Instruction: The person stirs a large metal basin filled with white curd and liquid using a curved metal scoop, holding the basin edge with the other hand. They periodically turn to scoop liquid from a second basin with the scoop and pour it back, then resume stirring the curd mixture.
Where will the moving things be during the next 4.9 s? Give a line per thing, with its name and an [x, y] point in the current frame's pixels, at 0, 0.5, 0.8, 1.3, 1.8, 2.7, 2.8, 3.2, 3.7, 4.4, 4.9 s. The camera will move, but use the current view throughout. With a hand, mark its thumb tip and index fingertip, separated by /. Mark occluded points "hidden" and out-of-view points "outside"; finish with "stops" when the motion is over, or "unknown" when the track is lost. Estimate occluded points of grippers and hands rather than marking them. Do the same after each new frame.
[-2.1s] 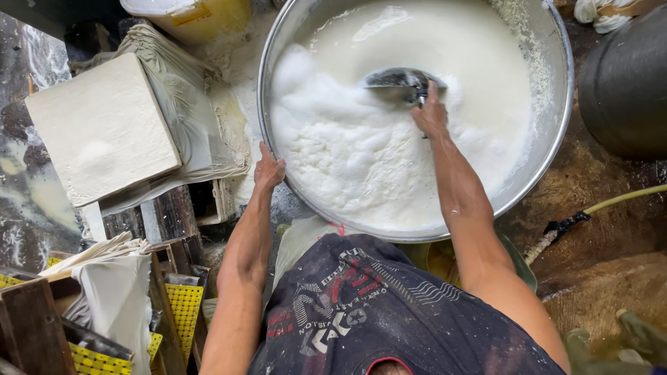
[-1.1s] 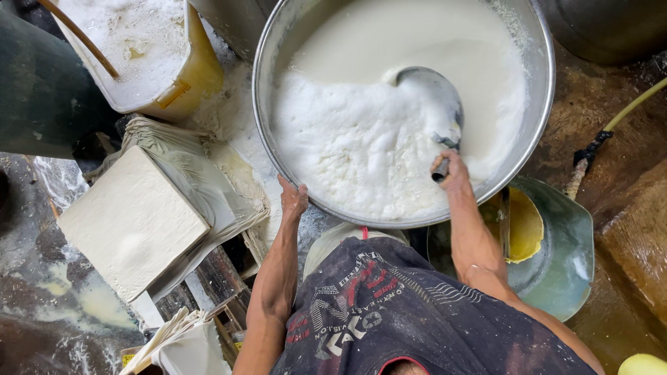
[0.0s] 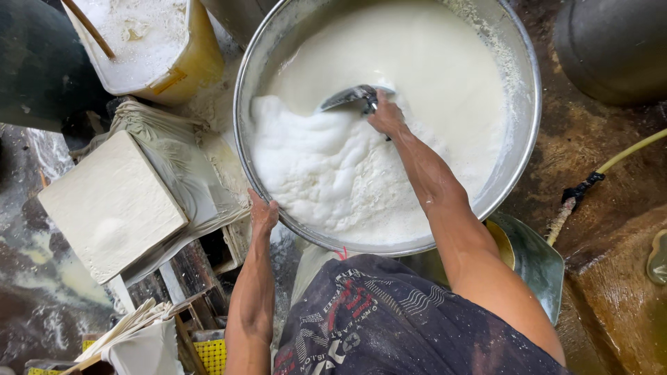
round metal scoop with tube handle: [356, 99] [407, 150] [396, 190] [353, 222] outside outside outside outside [438, 295] outside outside
left hand: [275, 200]/[244, 186] [280, 199]/[273, 193] [277, 200]/[276, 200] [274, 211]/[283, 216] outside outside outside [403, 277]/[405, 258] [370, 207]/[374, 200] [429, 367]/[445, 349] outside
right hand: [369, 115]/[378, 83] [409, 173]/[435, 145] [393, 212]/[420, 188] [349, 308]/[386, 282] outside outside outside outside [401, 339]/[396, 348] outside outside

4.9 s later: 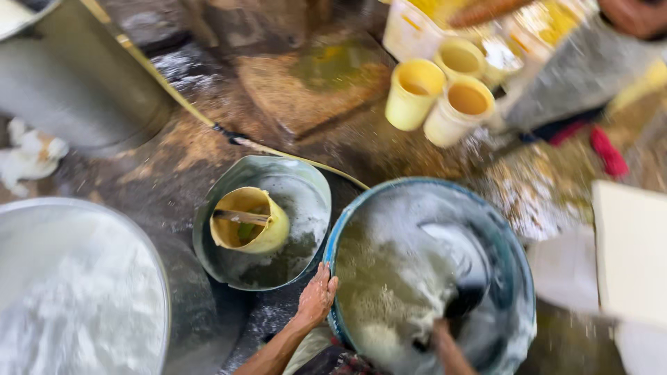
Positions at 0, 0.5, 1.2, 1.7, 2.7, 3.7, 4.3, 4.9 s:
round metal scoop with tube handle: [450, 273] [415, 245] [248, 247] [161, 225] [422, 265] [255, 241] [68, 238] outside
left hand: [335, 280]/[327, 263] [304, 276]/[293, 263] [140, 343]/[131, 335] [139, 329]/[144, 325] [330, 288]/[321, 269] outside outside outside
right hand: [425, 313]/[428, 315] [423, 291]/[421, 300] [295, 285]/[302, 291] [219, 267]/[220, 262] [403, 301]/[404, 308] [296, 280]/[299, 289] [123, 269]/[135, 269] outside

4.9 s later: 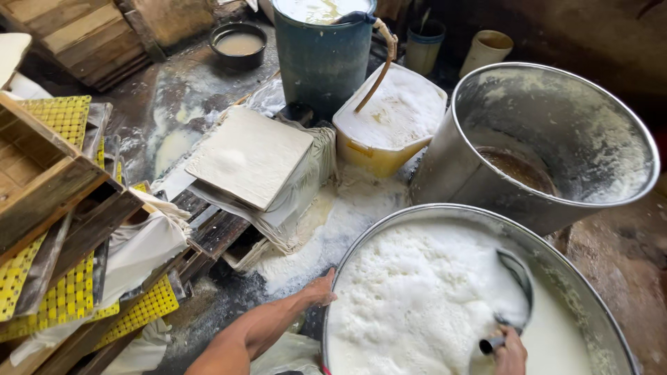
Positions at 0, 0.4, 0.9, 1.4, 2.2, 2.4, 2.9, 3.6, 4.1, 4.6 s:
round metal scoop with tube handle: [513, 292] [458, 259] [447, 324] outside [489, 325] [476, 272] [445, 307] outside outside [488, 286]
left hand: [336, 297]/[329, 264] [333, 297]/[329, 266] [336, 303]/[328, 268] [333, 309]/[336, 278] [328, 304]/[327, 275] [327, 304]/[323, 275] [328, 307]/[323, 277] [333, 311]/[328, 277] [333, 309]/[327, 278] [324, 306]/[320, 276]
right hand: [493, 316]/[494, 324] [455, 273]/[476, 272] [443, 343]/[479, 337] outside [468, 345]/[466, 347] [473, 300]/[475, 303] [438, 328]/[475, 321] outside outside [483, 307]/[481, 311]

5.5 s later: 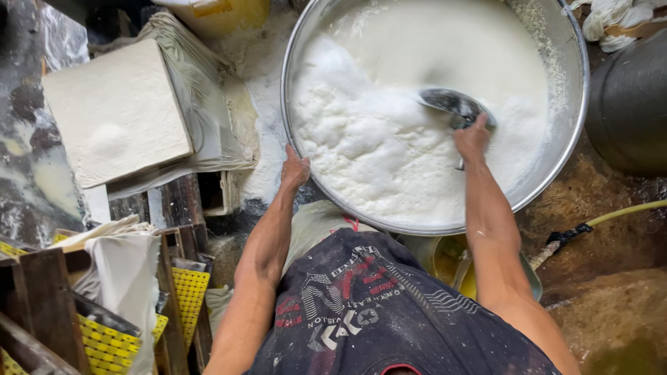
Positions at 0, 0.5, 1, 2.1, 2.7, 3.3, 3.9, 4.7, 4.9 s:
round metal scoop with tube handle: [456, 107] [480, 153] [455, 69] [450, 102] [464, 151] [420, 51] [385, 66] [454, 147] [447, 170]
left hand: [309, 155]/[283, 138] [312, 154]/[290, 133] [11, 281]/[33, 228] [304, 159]/[294, 149] [308, 158]/[282, 136] [301, 160]/[278, 140] [300, 164]/[274, 144] [312, 159]/[309, 161] [313, 160]/[310, 167]
right hand: [458, 126]/[488, 106] [472, 188]/[486, 184] [448, 108]/[446, 112] [453, 120]/[478, 95] [462, 191]/[475, 185] [422, 83]/[422, 86] [398, 78]/[410, 55] [450, 162]/[474, 151] [436, 182]/[463, 175]

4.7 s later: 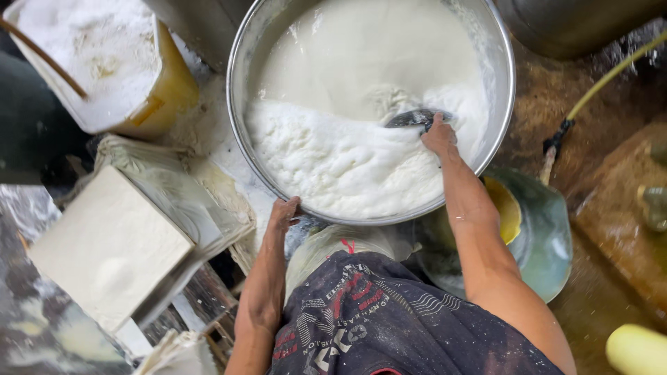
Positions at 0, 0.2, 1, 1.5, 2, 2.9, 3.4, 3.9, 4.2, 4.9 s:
round metal scoop with tube handle: [418, 119] [422, 141] [470, 234] outside outside [505, 365] [457, 219] outside outside outside
left hand: [303, 194]/[301, 197] [304, 195]/[305, 201] [291, 181]/[298, 187] [451, 314]/[456, 294] [474, 370]/[498, 354] [385, 180]/[387, 172] [378, 163]/[382, 162] [441, 211]/[444, 206] [477, 346]/[490, 326] [468, 328]/[468, 310]
right hand: [421, 132]/[436, 113] [419, 156]/[439, 137] [474, 317]/[490, 299] outside outside outside [436, 275]/[432, 284] [512, 363]/[505, 360] outside outside

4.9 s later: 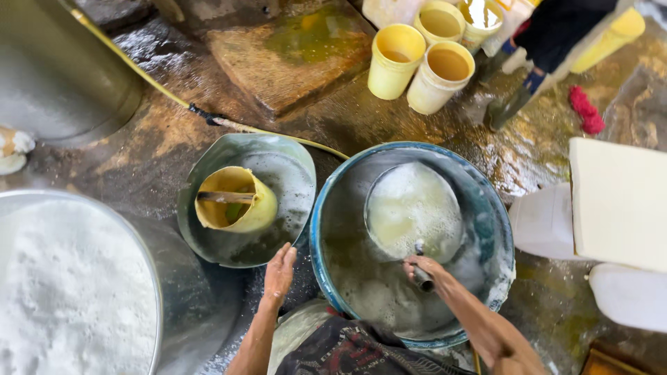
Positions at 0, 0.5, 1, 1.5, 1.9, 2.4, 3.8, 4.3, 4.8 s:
round metal scoop with tube handle: [414, 215] [350, 197] [203, 249] [159, 207] [396, 175] [431, 237] [207, 233] [83, 194] outside
left hand: [294, 250]/[288, 243] [154, 306]/[172, 290] [111, 350]/[128, 331] [124, 315]/[127, 307] [267, 240]/[270, 232] [318, 250]/[309, 235] outside outside outside
right hand: [400, 253]/[401, 259] [373, 247]/[376, 255] [252, 277]/[261, 285] [218, 244]/[221, 240] [386, 225]/[386, 226] [406, 262]/[406, 268] [256, 257]/[263, 260] [144, 204]/[154, 196] [5, 277]/[13, 275]

